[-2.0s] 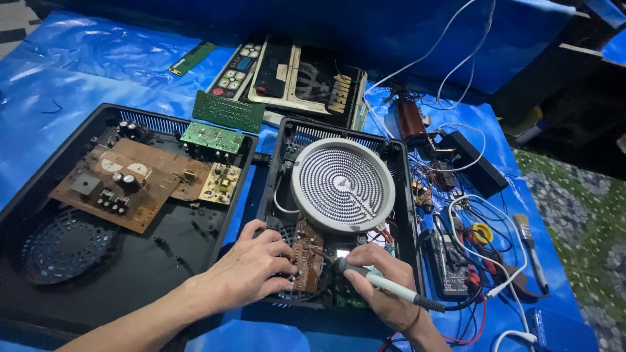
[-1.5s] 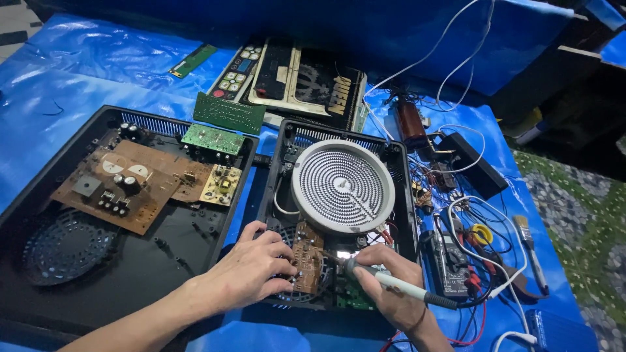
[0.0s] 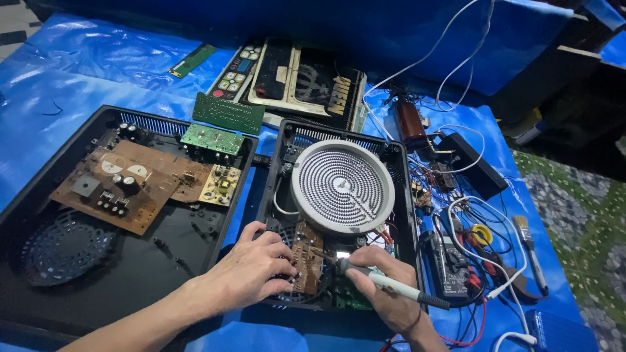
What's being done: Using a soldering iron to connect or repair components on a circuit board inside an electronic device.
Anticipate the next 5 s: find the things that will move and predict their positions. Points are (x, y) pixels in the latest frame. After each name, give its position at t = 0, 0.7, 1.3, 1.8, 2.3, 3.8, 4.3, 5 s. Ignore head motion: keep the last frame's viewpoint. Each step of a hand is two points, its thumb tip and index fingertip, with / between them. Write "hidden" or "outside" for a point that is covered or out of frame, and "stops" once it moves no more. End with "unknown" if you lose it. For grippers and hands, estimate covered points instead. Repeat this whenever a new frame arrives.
soldering iron with pale grey handle: (381, 280) (379, 279) (378, 281) (365, 284) (359, 292) stops
right hand: (347, 271)/(348, 265) (346, 270)/(347, 265) (345, 273)/(346, 267) (335, 282)/(336, 268) (331, 286)/(331, 273) stops

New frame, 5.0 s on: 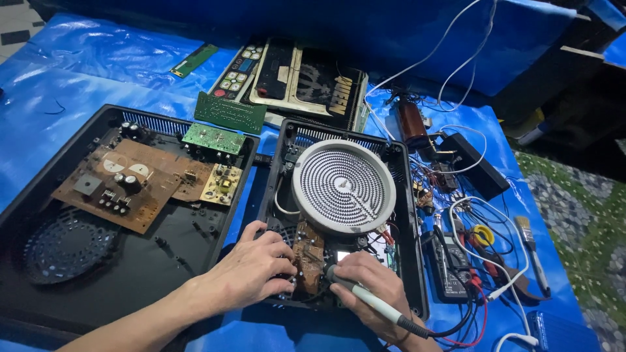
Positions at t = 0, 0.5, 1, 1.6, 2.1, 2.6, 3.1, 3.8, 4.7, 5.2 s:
soldering iron with pale grey handle: (361, 291) (372, 289) (372, 288) (365, 290) (360, 292) (363, 292) (361, 292) (361, 288) (376, 288) (374, 289)
right hand: (333, 285)/(334, 275) (344, 280)/(344, 275) (344, 281)/(341, 275) (338, 287)/(337, 276) (332, 288)/(332, 278) (335, 288)/(334, 278) (332, 289)/(332, 277) (332, 288)/(334, 274) (344, 277)/(343, 273) (345, 279)/(344, 276)

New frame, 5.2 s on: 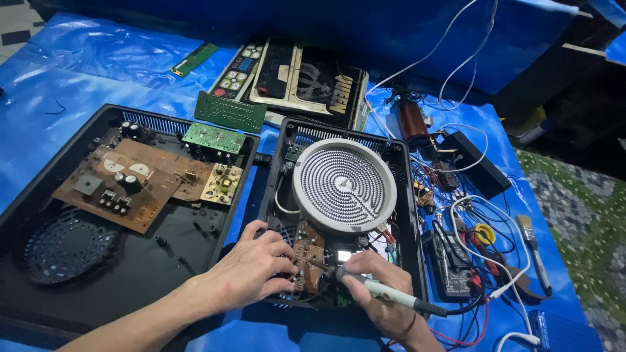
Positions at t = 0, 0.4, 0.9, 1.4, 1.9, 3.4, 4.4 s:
soldering iron with pale grey handle: (375, 287) (378, 286) (375, 288) (374, 286) (372, 287) (390, 267) (390, 278)
right hand: (345, 278)/(344, 274) (347, 276)/(346, 272) (344, 279)/(344, 276) (345, 278)/(342, 276) (343, 278)/(342, 277) (360, 258)/(355, 263) (361, 264)/(358, 267)

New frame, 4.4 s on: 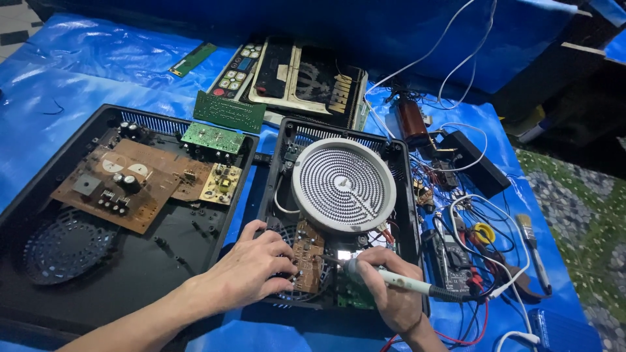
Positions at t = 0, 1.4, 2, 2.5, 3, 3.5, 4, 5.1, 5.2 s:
right hand: (361, 264)/(358, 267) (363, 265)/(361, 273) (367, 267)/(361, 272) (364, 266)/(363, 274) (359, 266)/(355, 277) (359, 264)/(353, 269) (359, 263)/(352, 270) (359, 268)/(354, 278) (359, 267)/(353, 279)

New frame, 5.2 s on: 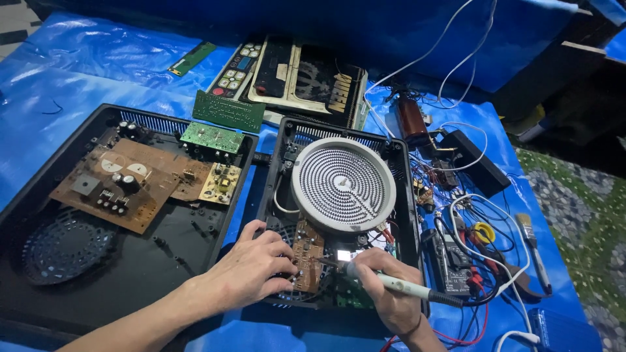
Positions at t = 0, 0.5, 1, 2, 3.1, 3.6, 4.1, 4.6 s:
left hand: (292, 290)/(295, 272) (292, 291)/(294, 272) (292, 290)/(295, 272) (293, 290)/(294, 272) (295, 295)/(307, 278) stops

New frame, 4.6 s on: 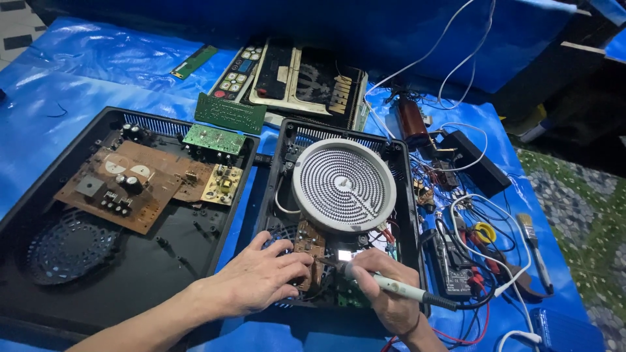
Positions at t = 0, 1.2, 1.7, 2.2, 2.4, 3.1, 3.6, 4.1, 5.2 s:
soldering iron with pale grey handle: (383, 283) (382, 286) (381, 287) (382, 286) (378, 289) (370, 297) (373, 294) stops
right hand: (353, 271)/(348, 278) (354, 271)/(348, 280) (352, 273)/(346, 282) (353, 272)/(347, 280) (350, 275)/(347, 286) (340, 282)/(340, 286) (342, 276)/(343, 284) stops

